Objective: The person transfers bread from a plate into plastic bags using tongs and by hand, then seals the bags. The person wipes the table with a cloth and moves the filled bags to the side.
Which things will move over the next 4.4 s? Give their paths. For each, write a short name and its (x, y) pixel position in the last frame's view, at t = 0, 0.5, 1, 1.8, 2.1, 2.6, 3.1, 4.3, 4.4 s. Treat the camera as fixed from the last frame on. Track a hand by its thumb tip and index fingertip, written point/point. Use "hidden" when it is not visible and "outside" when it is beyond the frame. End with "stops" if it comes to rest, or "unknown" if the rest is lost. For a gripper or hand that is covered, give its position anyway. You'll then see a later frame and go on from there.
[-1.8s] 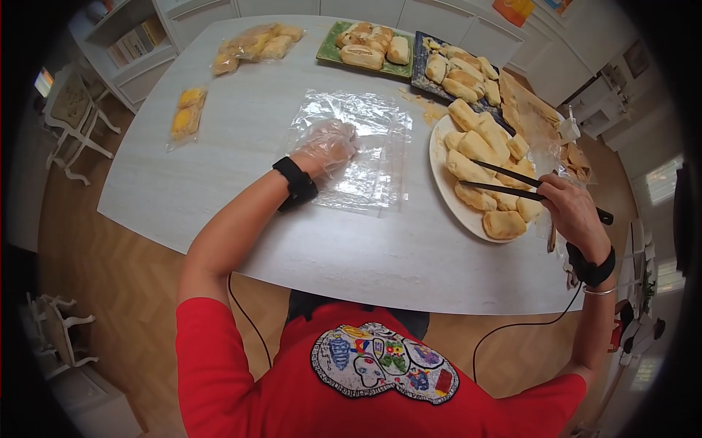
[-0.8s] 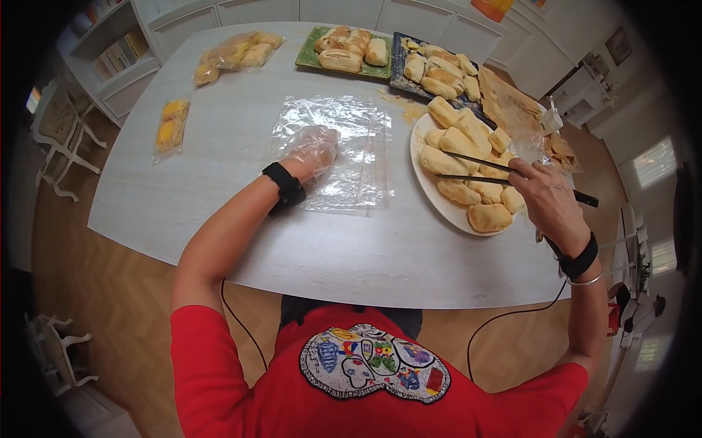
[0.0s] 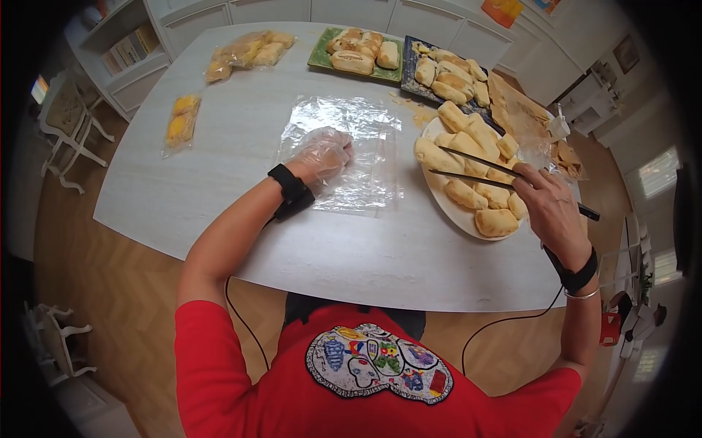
black tongs: (509, 181) (464, 151) (423, 153) (426, 164) (520, 171) (545, 188) (529, 190) (530, 195) (521, 186)
pale bread roll: (437, 158) (385, 150) (352, 144) (330, 124) stops
left hand: (350, 159)/(344, 159) (348, 149)/(350, 144) stops
right hand: (532, 197)/(523, 188) (466, 163)/(463, 165) (434, 168)/(426, 163) (430, 172)/(426, 168) (528, 186)/(527, 181) (551, 199)/(548, 196) (531, 199)/(530, 195) (537, 206)/(536, 197) (531, 198)/(530, 191)

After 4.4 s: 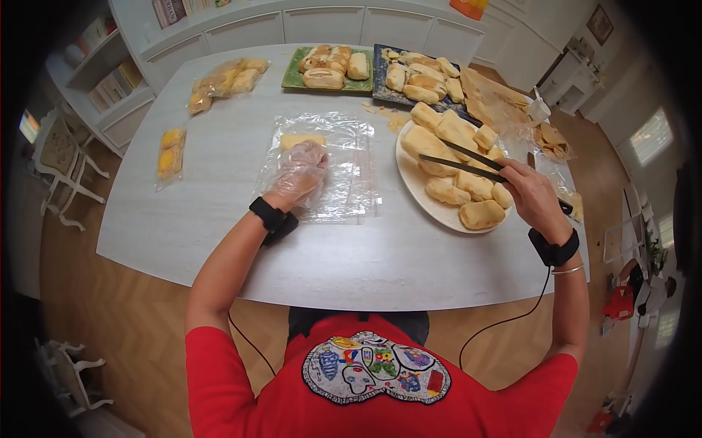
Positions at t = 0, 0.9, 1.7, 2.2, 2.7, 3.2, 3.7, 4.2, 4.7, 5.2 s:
black tongs: (497, 173) (387, 160) (407, 165) (396, 163) (379, 168) (343, 164) (471, 145) (523, 168) (511, 167) (512, 165)
pale bread roll: (429, 149) (315, 168) (315, 163) (303, 153) (291, 161) (285, 149) (296, 148) stops
clear plastic bag: (321, 165) (318, 166) (318, 167) (308, 159) (303, 161) (299, 158) (314, 160) stops
left hand: (323, 161)/(322, 160) (305, 161)/(305, 149) (310, 168)/(312, 147) (309, 170)/(304, 136) (275, 201)/(275, 190) (276, 199)/(279, 195) (289, 157)/(289, 146) (293, 156)/(293, 144) (293, 153)/(292, 144) (297, 150)/(306, 129)
right hand: (509, 184)/(507, 177) (398, 168)/(396, 164) (417, 172)/(412, 170) (399, 171)/(398, 167) (385, 175)/(384, 172) (349, 170)/(348, 166) (483, 161)/(481, 153) (530, 179)/(527, 175) (517, 179)/(511, 174) (520, 174)/(519, 169)

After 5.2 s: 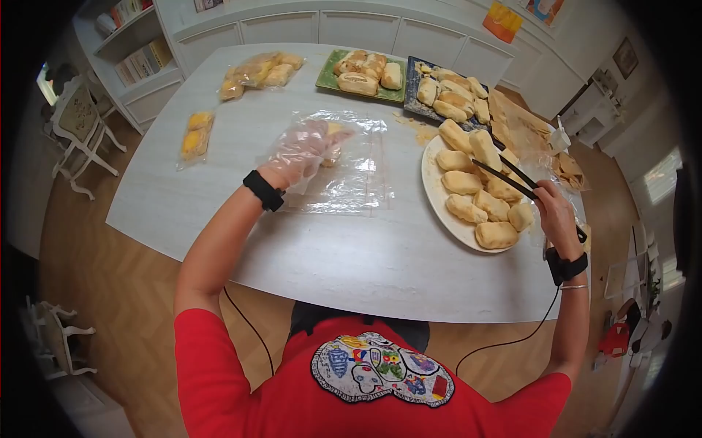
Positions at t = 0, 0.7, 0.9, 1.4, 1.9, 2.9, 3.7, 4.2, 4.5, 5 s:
black tongs: (531, 191) (451, 159) (433, 149) (413, 146) (406, 153) (393, 166) (552, 197) (554, 195) (543, 205) (541, 211)
pale bread roll: (486, 152) (385, 168) (366, 165) (342, 170) (330, 177) (301, 175) hidden hidden hidden hidden
clear plastic bag: (339, 161) (334, 161) (330, 160) (327, 161) (325, 163) (325, 162) (337, 162) stops
left hand: (328, 150)/(339, 130) (356, 152)/(351, 147) (360, 152)/(352, 150) (313, 158)/(313, 136) (319, 169)/(311, 141) (316, 155)/(315, 139) (330, 162)/(340, 140) (333, 161)/(343, 141) (331, 161)/(342, 142) (341, 161)/(344, 136)
right hand: (537, 200)/(537, 195) (458, 172)/(456, 172) (427, 160)/(436, 167) (410, 157)/(415, 161) (415, 159)/(413, 156) (400, 174)/(399, 169) (556, 211)/(558, 204) (553, 208)/(555, 204) (542, 213)/(545, 210) (568, 189)/(563, 206)

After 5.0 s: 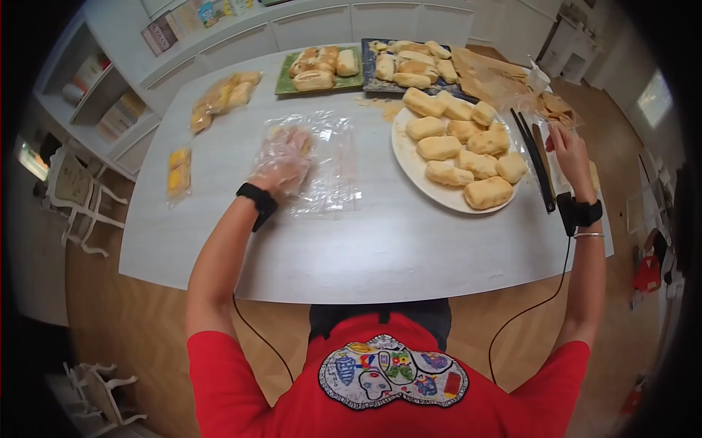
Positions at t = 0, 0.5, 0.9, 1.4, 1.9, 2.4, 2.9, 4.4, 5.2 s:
pale bread roll: (285, 132) (285, 132) (285, 132) (285, 132) (276, 132) (281, 134) (282, 143) (258, 118) (274, 146)
pale bread roll: (272, 154) (272, 154) (272, 154) (272, 154) (247, 146) (261, 151) (259, 160) (226, 132) (246, 161)
pale bread roll: hidden hidden (263, 172) (263, 172) (237, 161) (248, 167) (253, 181) (212, 145) (237, 181)
clear plastic bag: (310, 162) (301, 163) (286, 160) (274, 157) (235, 148) (247, 145) (258, 163) (216, 126) (243, 163)
left hand: (309, 159)/(306, 135) (305, 162)/(307, 135) (289, 210)/(289, 182) (278, 197)/(284, 183) (215, 173)/(205, 151) (235, 176)/(239, 162) (262, 241)/(253, 189) (190, 143)/(196, 141) (224, 164)/(213, 148)
right hand: (551, 124)/(552, 143) (328, 104)/(338, 106) (322, 117)/(335, 119) (318, 123)/(327, 129) (277, 91)/(280, 94) (298, 111)/(291, 100) (330, 155)/(299, 141) (274, 83)/(272, 92) (307, 143)/(312, 146)

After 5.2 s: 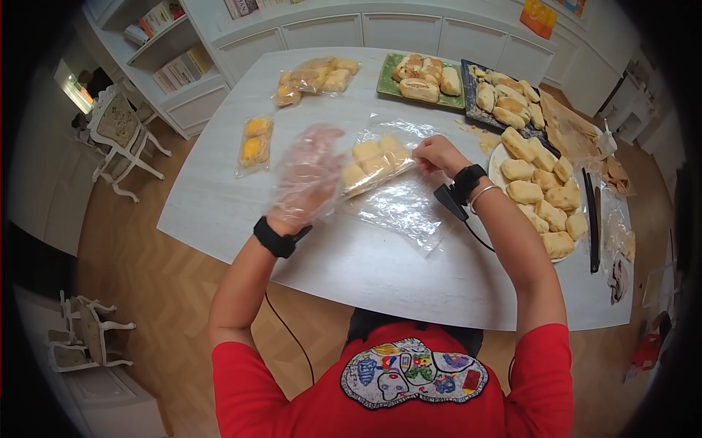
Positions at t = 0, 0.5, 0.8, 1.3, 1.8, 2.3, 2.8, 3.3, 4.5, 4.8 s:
black tongs: (595, 219) (595, 219) (595, 219) (595, 219) (595, 219) (595, 219) (595, 219) (596, 211) (600, 256) (589, 247)
pale bread roll: (395, 151) (395, 153) (380, 140) (301, 100) (303, 114) stops
pale bread roll: (372, 160) (339, 142) (323, 133) (300, 122) (303, 131) (299, 130) stops
pale bread roll: (351, 176) (327, 162) (315, 155) (298, 145) (299, 149) (296, 148) stops
clear plastic bag: (373, 162) (373, 156) (360, 143) (295, 125) (298, 134) (297, 125) (295, 136) stops
clear plastic bag: (400, 200) (400, 200) (400, 200) (400, 200) (400, 200) (400, 200) (400, 200) (410, 192) (413, 199) (417, 199)
left hand: (349, 156)/(338, 134) (368, 171)/(382, 145) (359, 157)/(353, 137) (294, 119)/(288, 123) (301, 120)/(285, 97) (309, 138)/(312, 117) (398, 186)/(409, 167) (399, 189)/(406, 178) (407, 196)/(412, 188) (410, 195)/(415, 189)
right hand: (413, 154)/(418, 159) (410, 147)/(413, 149) (406, 125)/(403, 128) (415, 133)/(409, 136) (416, 137)/(410, 141) (583, 148)/(572, 168) (609, 250)/(611, 243) (591, 219)/(596, 220) (603, 275)/(600, 266) (590, 262)/(588, 260)

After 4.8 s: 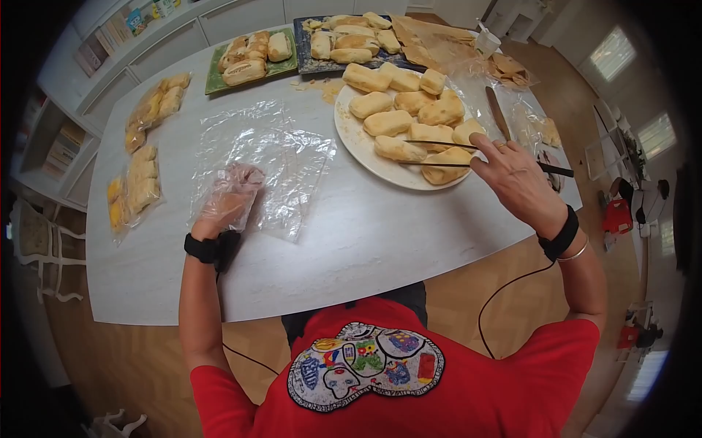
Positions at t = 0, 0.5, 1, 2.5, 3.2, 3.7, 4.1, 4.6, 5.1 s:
black tongs: (483, 157) (472, 164) (464, 165) (362, 177) (400, 181) (367, 201) (337, 188) (344, 174) (515, 142)
rough pale bread roll: (399, 149) (389, 140) (383, 139) (289, 172) (283, 173) (258, 178) (257, 172) (263, 144) (263, 144)
left hand: (253, 187)/(257, 178) (248, 178)/(243, 166) (279, 186)/(268, 173) (288, 178)/(284, 179) (278, 183)/(272, 183) (255, 221)/(249, 202) (245, 231)/(251, 222) (261, 233)/(255, 226) (272, 206)/(300, 175)
right hand: (492, 173)/(488, 171) (493, 183)/(479, 169) (491, 183)/(474, 166) (366, 193)/(362, 175) (419, 191)/(408, 188) (383, 212)/(372, 203) (353, 199)/(336, 195) (361, 184)/(345, 179) (532, 159)/(523, 150)

